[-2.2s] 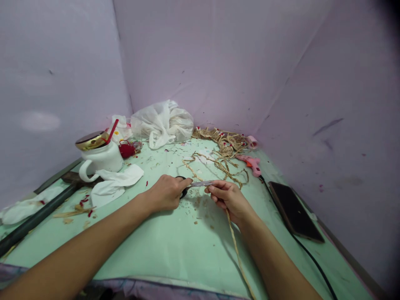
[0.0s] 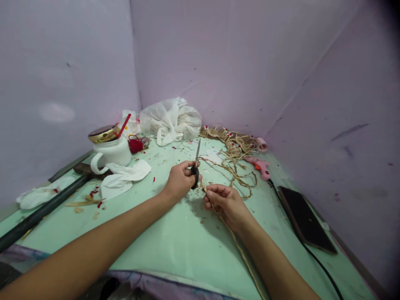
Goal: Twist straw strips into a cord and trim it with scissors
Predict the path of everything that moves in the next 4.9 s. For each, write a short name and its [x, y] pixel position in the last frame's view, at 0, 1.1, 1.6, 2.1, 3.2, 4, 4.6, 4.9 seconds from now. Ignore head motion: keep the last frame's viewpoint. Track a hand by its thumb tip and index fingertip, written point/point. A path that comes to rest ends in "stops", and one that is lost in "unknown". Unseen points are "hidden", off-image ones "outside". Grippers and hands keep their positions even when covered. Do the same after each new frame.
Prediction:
black-handled scissors: [196, 165] [201, 183] [202, 181] [201, 180] [198, 172] [200, 179] stops
twisted straw cord: [206, 193] [220, 191] [220, 188] stops
left hand: [202, 177]/[199, 167] [187, 191]/[202, 177] [189, 189]/[202, 182] [190, 190]/[203, 175] [190, 184]/[200, 177] [190, 190]/[201, 173] [188, 190]/[202, 175] [186, 189]/[200, 181]
right hand: [206, 192]/[207, 191] [218, 187]/[215, 184] [217, 184]/[217, 184] [221, 186]/[218, 179] [218, 185]/[213, 178] [219, 181]/[216, 186] [218, 183]/[214, 186] [217, 183]/[211, 181]

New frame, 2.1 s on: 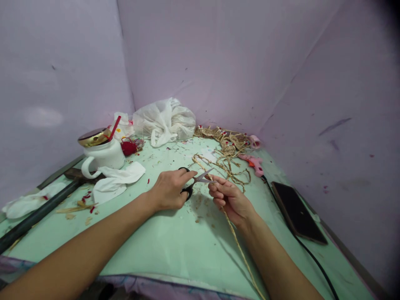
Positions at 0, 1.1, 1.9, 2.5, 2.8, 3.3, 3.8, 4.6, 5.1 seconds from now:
black-handled scissors: [195, 180] [192, 172] [194, 179] [194, 179] [193, 180] [194, 181] [194, 181] [181, 167] [183, 163]
twisted straw cord: [214, 185] [211, 183] [212, 184] [212, 184] [212, 184] [211, 183] [209, 187] [207, 183] [200, 199]
left hand: [184, 190]/[197, 175] [184, 184]/[194, 177] [184, 190]/[195, 172] [182, 190]/[196, 175] [181, 190]/[194, 180] [181, 190]/[193, 188] [182, 192]/[195, 176] [191, 173]/[187, 167] [192, 173]/[188, 162]
right hand: [213, 185]/[211, 178] [211, 183]/[206, 177] [211, 179]/[209, 185] [211, 182]/[207, 184] [210, 182]/[204, 180] [210, 182]/[205, 178] [207, 185]/[200, 183] [208, 183]/[203, 181] [199, 193]/[189, 201]

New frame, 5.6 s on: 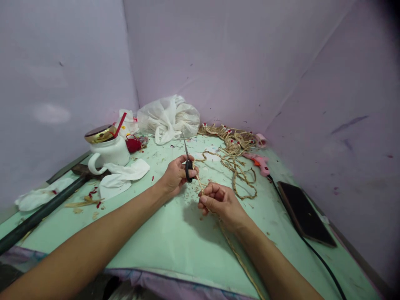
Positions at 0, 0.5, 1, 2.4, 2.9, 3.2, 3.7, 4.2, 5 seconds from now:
black-handled scissors: [188, 161] [195, 176] [196, 184] [184, 170] [190, 167] [197, 179] [196, 180] [196, 180] [194, 175]
twisted straw cord: [203, 192] [221, 177] [225, 177] [198, 197] [204, 189] [217, 179] [219, 179] [219, 179] [221, 175]
left hand: [198, 172]/[191, 160] [185, 187]/[192, 177] [183, 192]/[188, 188] [194, 175]/[189, 169] [199, 177]/[194, 168] [188, 188]/[196, 179] [181, 186]/[194, 177] stops
right hand: [200, 197]/[205, 197] [219, 180]/[216, 176] [228, 180]/[223, 176] [198, 202]/[198, 199] [203, 189]/[203, 189] [217, 181]/[215, 180] [218, 183]/[215, 182] [218, 182]/[216, 181] [222, 178]/[213, 175]

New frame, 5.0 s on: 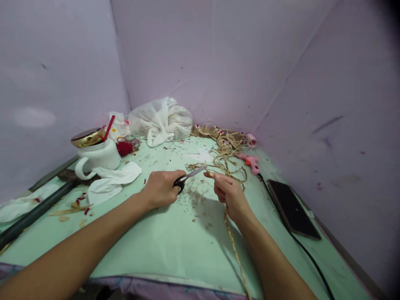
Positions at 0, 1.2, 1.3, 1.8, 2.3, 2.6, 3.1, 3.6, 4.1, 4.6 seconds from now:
black-handled scissors: [186, 177] [187, 179] [187, 179] [187, 174] [186, 178] [186, 171] [188, 174] [182, 155] [182, 163] [190, 182]
twisted straw cord: [212, 176] [212, 175] [212, 175] [212, 176] [212, 176] [212, 176] [214, 190] [197, 191] [206, 191] [211, 192]
left hand: [175, 187]/[186, 179] [175, 186]/[187, 173] [174, 186]/[187, 173] [176, 185]/[188, 177] [173, 185]/[187, 172] [175, 181]/[186, 174] [190, 188]/[193, 179] [181, 167]/[178, 152] [180, 175]/[181, 165] [182, 192]/[190, 176]
right hand: [213, 179]/[205, 176] [213, 178]/[208, 177] [213, 179]/[208, 176] [214, 177]/[207, 173] [214, 178]/[210, 178] [211, 178]/[206, 173] [209, 177]/[201, 183] [194, 186]/[189, 189] [201, 185]/[201, 184] [206, 183]/[206, 181]

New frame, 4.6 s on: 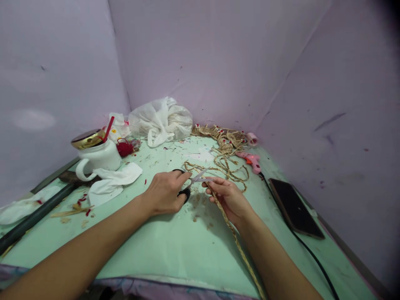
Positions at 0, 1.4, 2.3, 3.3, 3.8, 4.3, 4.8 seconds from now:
black-handled scissors: [191, 182] [191, 176] [188, 182] [183, 170] [178, 166] [177, 165] [192, 185]
twisted straw cord: [212, 192] [208, 187] [210, 184] [205, 184] [197, 197] [198, 196] [209, 186]
left hand: [183, 192]/[191, 175] [180, 187]/[192, 180] [176, 191]/[190, 175] [183, 183]/[186, 177] [185, 176]/[182, 165] [186, 175]/[182, 163] [179, 194]/[191, 180]
right hand: [206, 183]/[206, 181] [206, 184]/[206, 182] [207, 187]/[201, 182] [204, 187]/[203, 185] [196, 200]/[196, 196] [195, 200]/[199, 195] [205, 187]/[209, 184]

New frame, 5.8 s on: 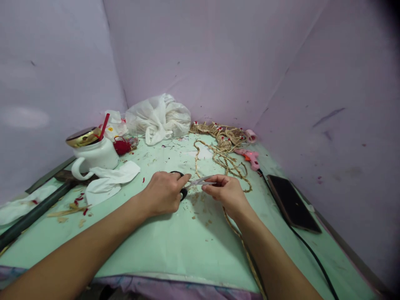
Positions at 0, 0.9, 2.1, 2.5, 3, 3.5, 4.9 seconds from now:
black-handled scissors: [190, 184] [184, 170] [188, 182] [188, 178] [176, 165] [175, 164] [177, 161]
twisted straw cord: [208, 185] [205, 182] [206, 186] [204, 184] [197, 196] [193, 202] [191, 201]
left hand: [177, 192]/[189, 179] [177, 182]/[184, 177] [176, 194]/[189, 178] [176, 188]/[186, 180] [184, 173]/[181, 165] [183, 173]/[180, 162] [188, 169]/[181, 161]
right hand: [202, 187]/[204, 183] [202, 185]/[201, 182] [203, 190]/[198, 182] [204, 188]/[201, 183] [197, 200]/[196, 191] [191, 209]/[195, 202] [190, 207]/[193, 206]

